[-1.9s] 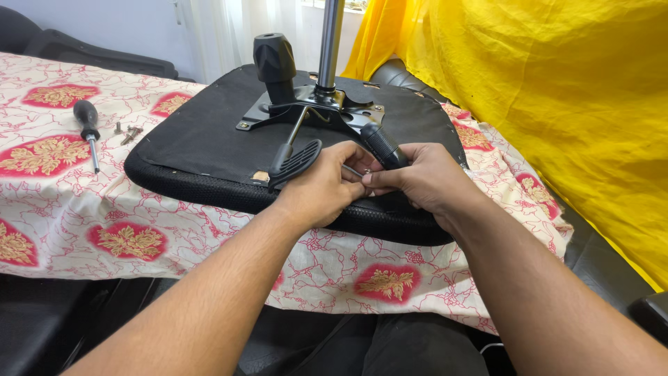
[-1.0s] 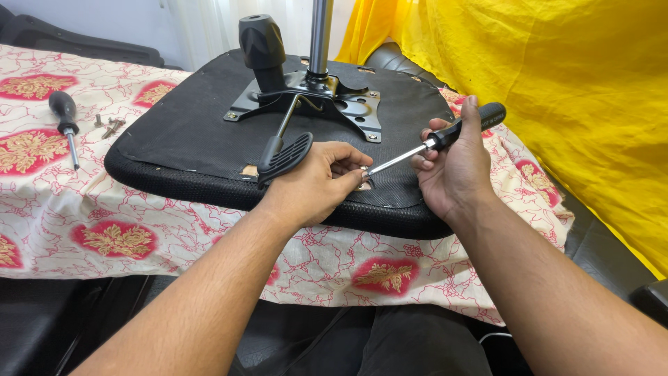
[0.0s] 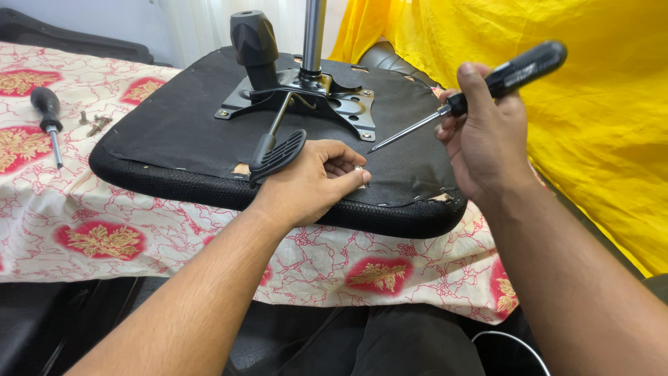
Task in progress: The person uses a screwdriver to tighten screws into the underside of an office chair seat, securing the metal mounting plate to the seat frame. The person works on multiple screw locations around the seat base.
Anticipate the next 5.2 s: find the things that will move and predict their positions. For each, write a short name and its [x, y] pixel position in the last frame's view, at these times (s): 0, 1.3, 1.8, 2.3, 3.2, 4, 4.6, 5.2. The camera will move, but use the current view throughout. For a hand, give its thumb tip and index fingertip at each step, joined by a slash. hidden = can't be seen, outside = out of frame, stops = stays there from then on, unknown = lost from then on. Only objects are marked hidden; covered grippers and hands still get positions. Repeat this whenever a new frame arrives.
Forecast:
large black-handled screwdriver: [468, 100] [404, 66] [384, 59] [385, 59] [375, 61] [376, 63] [378, 64] [389, 62]
right hand: [469, 69]/[468, 68] [365, 63]/[403, 2] outside outside outside outside outside outside

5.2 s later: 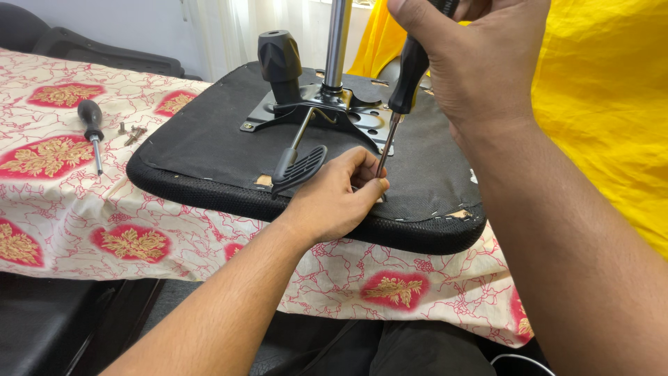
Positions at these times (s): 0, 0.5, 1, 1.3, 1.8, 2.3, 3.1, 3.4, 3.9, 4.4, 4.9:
large black-handled screwdriver: [408, 81] [397, 80] [396, 85] [397, 89] [397, 90] [393, 89] [398, 90] [393, 94] [397, 90] [385, 94] [375, 90]
left hand: [384, 184]/[376, 182] [424, 67]/[402, 11] [421, 47]/[407, 4] [409, 30]/[407, 34] [424, 37]/[383, 55] [444, 60]/[414, 16] [424, 50]/outside [398, 35]/[414, 25] [418, 77]/[408, 17] [417, 76]/[404, 51] [438, 78]/[401, 17]
right hand: [396, 4]/[429, 6] outside [403, 114]/[378, 118] [377, 143]/[371, 140] [396, 139]/[374, 132] [392, 138]/[380, 138] [381, 146]/[381, 139] [374, 150]/[382, 142] [373, 148]/[388, 142] [379, 147]/[364, 143] [369, 156]/[367, 146]

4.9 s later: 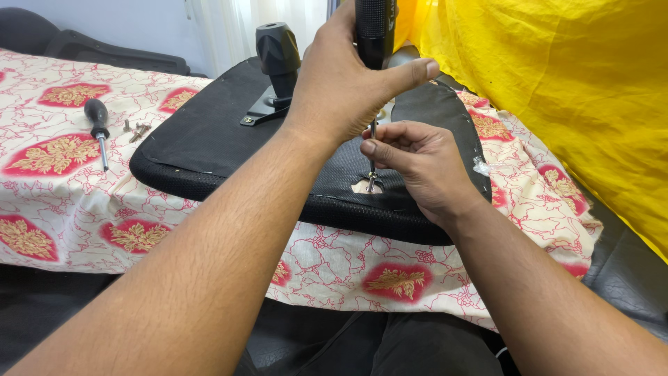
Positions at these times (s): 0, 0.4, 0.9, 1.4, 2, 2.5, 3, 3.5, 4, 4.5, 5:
large black-handled screwdriver: [374, 81] [386, 80] [374, 79] [380, 81] [376, 85] [373, 86] [392, 89] [378, 96] [398, 96] [382, 94] [390, 91]
left hand: [437, 67]/[398, 6] [406, 65]/[384, 24] [406, 67]/[395, 54] [401, 76]/[384, 39] [402, 77]/[390, 61] [407, 74]/[380, 42] [415, 85]/[400, 63] [410, 92]/[397, 57] [412, 100]/[395, 82] [410, 90]/[398, 80] [411, 89]/[386, 60]
right hand: [370, 148]/[368, 138] [366, 147]/[375, 142] [376, 144]/[367, 138] [375, 149]/[371, 135] [372, 146]/[363, 140] [369, 151]/[368, 142] [368, 153]/[370, 147] [374, 159]/[362, 153] [375, 164]/[375, 158] [380, 162]/[368, 154] [377, 163]/[381, 156]

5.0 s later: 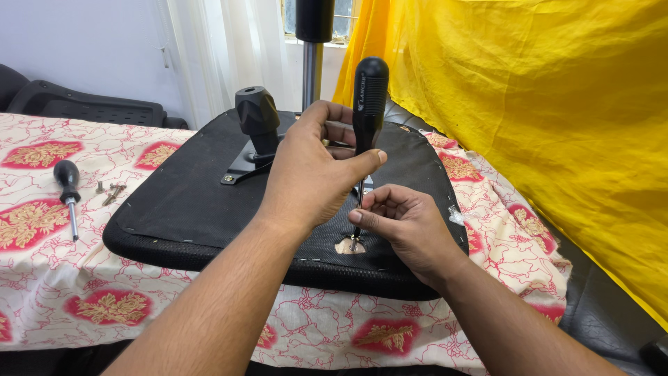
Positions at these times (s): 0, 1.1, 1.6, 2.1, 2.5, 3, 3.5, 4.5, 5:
large black-handled screwdriver: [364, 151] [355, 153] [346, 154] [354, 156] [367, 149] [359, 147] stops
left hand: [383, 154]/[359, 126] [370, 149]/[361, 146] [376, 150]/[355, 152] [393, 150]/[372, 136] [396, 148]/[371, 132] [374, 141]/[373, 133] [384, 147]/[360, 112] [382, 151]/[385, 143] [385, 148]/[359, 112]
right hand: [356, 216]/[360, 208] [363, 212]/[346, 199] [356, 222]/[350, 213] [359, 216]/[347, 210] [359, 215]/[357, 207] [361, 211]/[349, 202] [362, 211]/[352, 201] [362, 212]/[347, 197] [358, 215]/[359, 208]

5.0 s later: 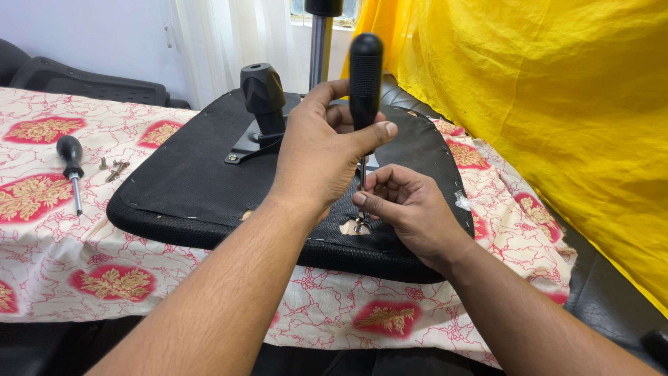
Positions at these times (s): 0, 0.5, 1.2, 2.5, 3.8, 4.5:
left hand: [391, 128]/[365, 91] [386, 128]/[393, 118] [395, 131]/[377, 101] [383, 127]/[384, 110] [397, 130]/[377, 99] [394, 132]/[382, 105]
right hand: [361, 198]/[363, 191] [361, 199]/[349, 191] [359, 198]/[359, 190] stops

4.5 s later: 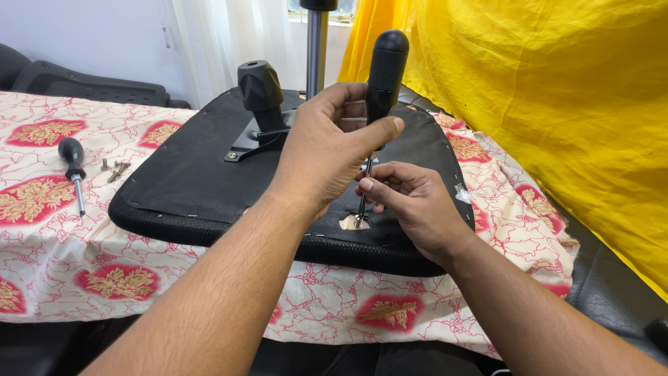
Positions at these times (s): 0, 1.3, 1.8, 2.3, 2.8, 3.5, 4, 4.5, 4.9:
large black-handled screwdriver: [376, 126] [375, 126] [385, 127] [376, 127] [371, 125] [363, 124] [361, 126] stops
left hand: [396, 124]/[383, 98] [394, 125]/[383, 103] [398, 129]/[387, 101] [397, 129]/[374, 108] [392, 124]/[369, 108] [395, 129]/[374, 119] [380, 119]/[375, 110] [386, 126]/[357, 94] [389, 127]/[368, 93]

